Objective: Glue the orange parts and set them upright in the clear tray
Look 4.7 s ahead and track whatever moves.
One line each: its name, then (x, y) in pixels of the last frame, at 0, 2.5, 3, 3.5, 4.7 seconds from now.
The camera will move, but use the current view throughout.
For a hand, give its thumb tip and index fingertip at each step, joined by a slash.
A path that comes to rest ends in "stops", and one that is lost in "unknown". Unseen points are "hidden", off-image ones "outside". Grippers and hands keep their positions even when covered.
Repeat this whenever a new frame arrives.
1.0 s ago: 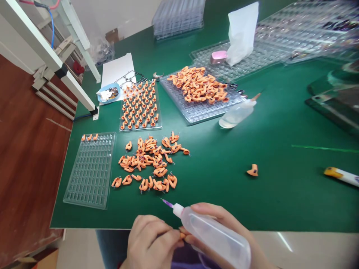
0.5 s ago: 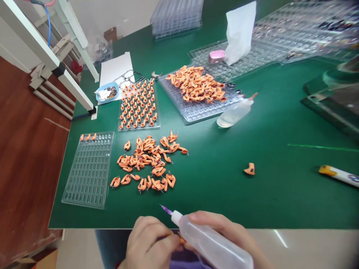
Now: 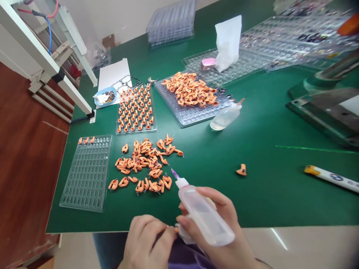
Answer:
glue bottle with purple needle tip: (204, 214) hidden hidden (206, 231) (209, 226)
small white wiping tissue: (186, 234) hidden hidden (195, 245) (193, 237)
small bent orange part: (175, 230) (97, 142) stops
small bent orange part: (115, 184) (117, 187) (123, 197) (155, 214) (159, 216)
left hand: (167, 232)/(174, 229) (117, 191)/(116, 192) (121, 199)/(125, 201) (151, 215)/(156, 212) (155, 217)/(160, 216)

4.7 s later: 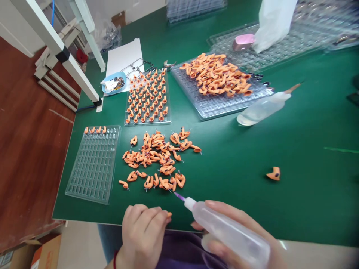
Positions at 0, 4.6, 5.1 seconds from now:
small white wiping tissue: (208, 242) hidden (212, 248)
small bent orange part: (169, 215) (110, 130) (110, 130)
small bent orange part: (123, 184) (142, 203) (168, 212)
left hand: (163, 214)/(168, 214) (135, 205)/(143, 201) (158, 220)/(166, 211)

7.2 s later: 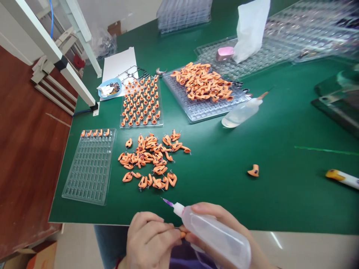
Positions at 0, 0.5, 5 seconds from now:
small bent orange part: (183, 233) (184, 238) (86, 139)
left hand: (177, 235)/(182, 233) (176, 238)/(184, 237) (147, 212)/(153, 208)
right hand: (195, 231)/(194, 212) (194, 240)/(190, 230) unknown

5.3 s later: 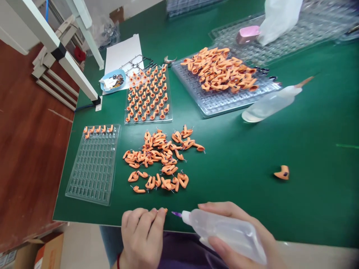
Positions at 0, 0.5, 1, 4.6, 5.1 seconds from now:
small bent orange part: (165, 211) (165, 210) (164, 209) (91, 139) (92, 136)
left hand: (158, 214)/(164, 210) (157, 214)/(165, 211) (158, 213)/(164, 210) (95, 137)/(93, 139) (135, 189)/(137, 187)
right hand: (205, 228)/(198, 210) (203, 228)/(199, 209) (216, 230)/(204, 209) unknown

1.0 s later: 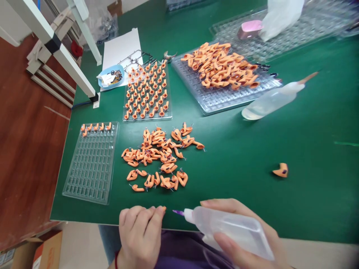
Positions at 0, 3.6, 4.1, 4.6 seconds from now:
small bent orange part: (163, 208) (88, 137) (89, 134) (89, 134)
small bent orange part: (137, 188) (137, 188) (137, 189) (162, 209)
left hand: (157, 212)/(163, 209) (92, 135)/(91, 137) (134, 188)/(136, 186) (155, 213)/(163, 213)

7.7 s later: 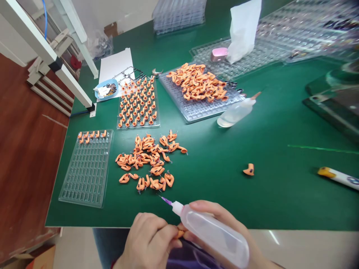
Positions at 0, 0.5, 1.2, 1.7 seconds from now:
glue bottle with purple needle tip: (213, 234) (219, 240) (220, 233) (222, 232)
small bent orange part: (180, 233) (182, 237) (176, 231) (171, 223)
left hand: (175, 238)/(178, 232) (174, 237)/(178, 235) (166, 230)/(175, 228) (160, 225)/(168, 221)
right hand: (188, 233)/(190, 210) (192, 239)/(197, 213) (199, 227)/(200, 204) (194, 215)/(224, 207)

